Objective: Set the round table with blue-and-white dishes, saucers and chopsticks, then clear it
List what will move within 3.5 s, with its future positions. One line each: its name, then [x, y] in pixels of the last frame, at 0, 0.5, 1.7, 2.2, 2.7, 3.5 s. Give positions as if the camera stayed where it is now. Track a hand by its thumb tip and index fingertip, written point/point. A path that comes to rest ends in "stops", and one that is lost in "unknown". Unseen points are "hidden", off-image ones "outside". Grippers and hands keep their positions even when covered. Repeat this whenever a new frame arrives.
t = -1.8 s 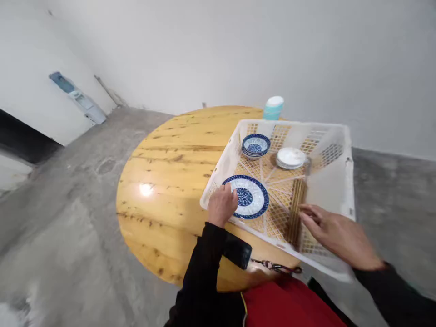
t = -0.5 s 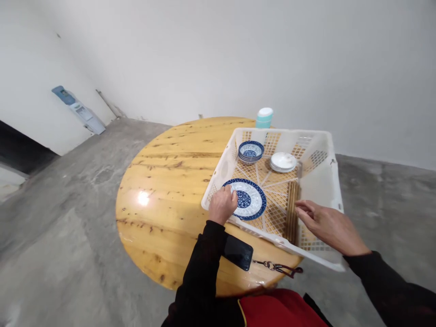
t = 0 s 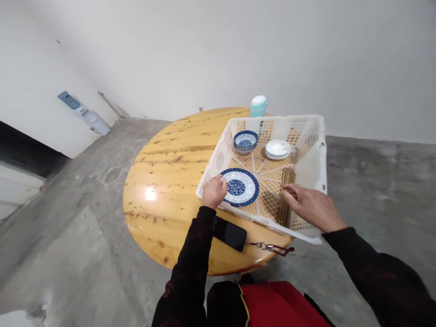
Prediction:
left hand: [223, 180]/[223, 180] [221, 179]/[222, 181] [219, 178]/[220, 183] [221, 177]/[226, 181] [186, 227]/[192, 226] [178, 240]/[185, 241]
right hand: [283, 191]/[282, 190] [285, 192]/[283, 189] [289, 190]/[285, 187] [295, 186]/[290, 184] [270, 209]/[275, 205] [272, 209]/[274, 213]

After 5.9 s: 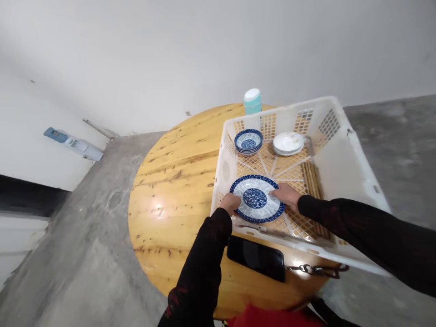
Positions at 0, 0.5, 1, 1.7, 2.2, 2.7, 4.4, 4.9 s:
blue-and-white patterned plate: [255, 198] [251, 223] [241, 270] outside [145, 322] [138, 270] [183, 182] [182, 180]

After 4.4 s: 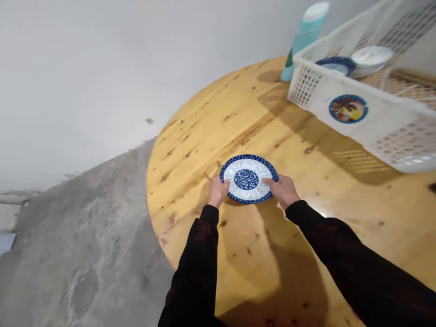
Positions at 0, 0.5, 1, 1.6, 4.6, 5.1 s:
blue-and-white patterned plate: [247, 178] [246, 174] [245, 172] [242, 161] [347, 256] [344, 255]
right hand: [262, 179]/[261, 180] [261, 175]/[261, 177] [265, 171]/[267, 169] [271, 167]/[268, 161] [405, 300]/[389, 289] [402, 300]/[383, 285]

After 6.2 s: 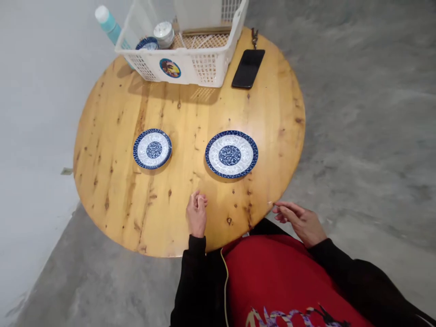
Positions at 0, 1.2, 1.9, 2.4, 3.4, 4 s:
left hand: [202, 195]/[201, 192] [259, 293]/[256, 280] outside/[164, 312] [155, 303]/[161, 287] [130, 198]/[135, 195] [133, 159]/[137, 155]
right hand: [278, 207]/[275, 206] [302, 277]/[289, 264] [198, 311]/[194, 303] [189, 296]/[187, 291] [176, 197]/[178, 192] [167, 160]/[171, 153]

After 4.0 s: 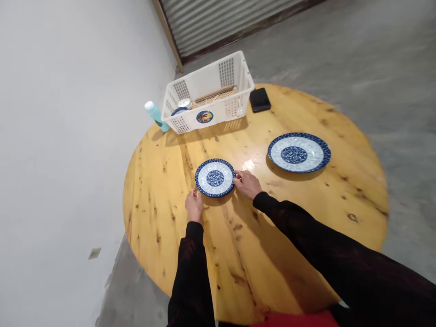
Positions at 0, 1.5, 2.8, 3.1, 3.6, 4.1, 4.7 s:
blue-and-white patterned plate: [215, 178] [257, 234] [257, 236] [256, 234] [256, 235] [254, 233] [252, 234]
left hand: [198, 192]/[198, 188] [233, 241]/[225, 228] [236, 243]/[237, 238] [236, 243]/[238, 241] [235, 243]/[236, 247] [233, 240]/[233, 250] [224, 251]/[225, 246]
right hand: [235, 179]/[233, 173] [282, 248]/[290, 246] [286, 255]/[284, 249] [282, 257]/[280, 249] [302, 252]/[300, 249] [283, 253]/[282, 247] [296, 279]/[294, 273]

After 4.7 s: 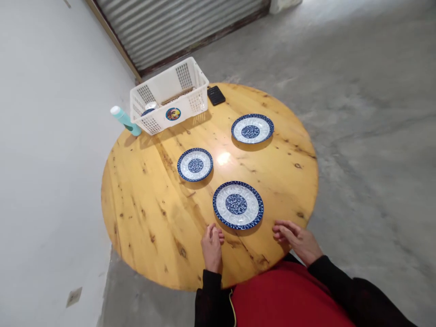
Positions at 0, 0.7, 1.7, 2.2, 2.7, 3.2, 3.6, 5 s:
left hand: [217, 226]/[217, 224] [211, 243]/[209, 241] [210, 267]/[208, 268] [211, 265]/[208, 266] [213, 261]/[209, 262] [215, 263]/[212, 264] [218, 266]/[214, 265] [247, 292]/[242, 292]
right hand: [276, 225]/[274, 225] [277, 205]/[276, 205] [265, 138]/[263, 141] [262, 137]/[261, 141] [262, 139]/[261, 140] [275, 160]/[277, 161] [284, 178]/[285, 178] [264, 217]/[264, 216]

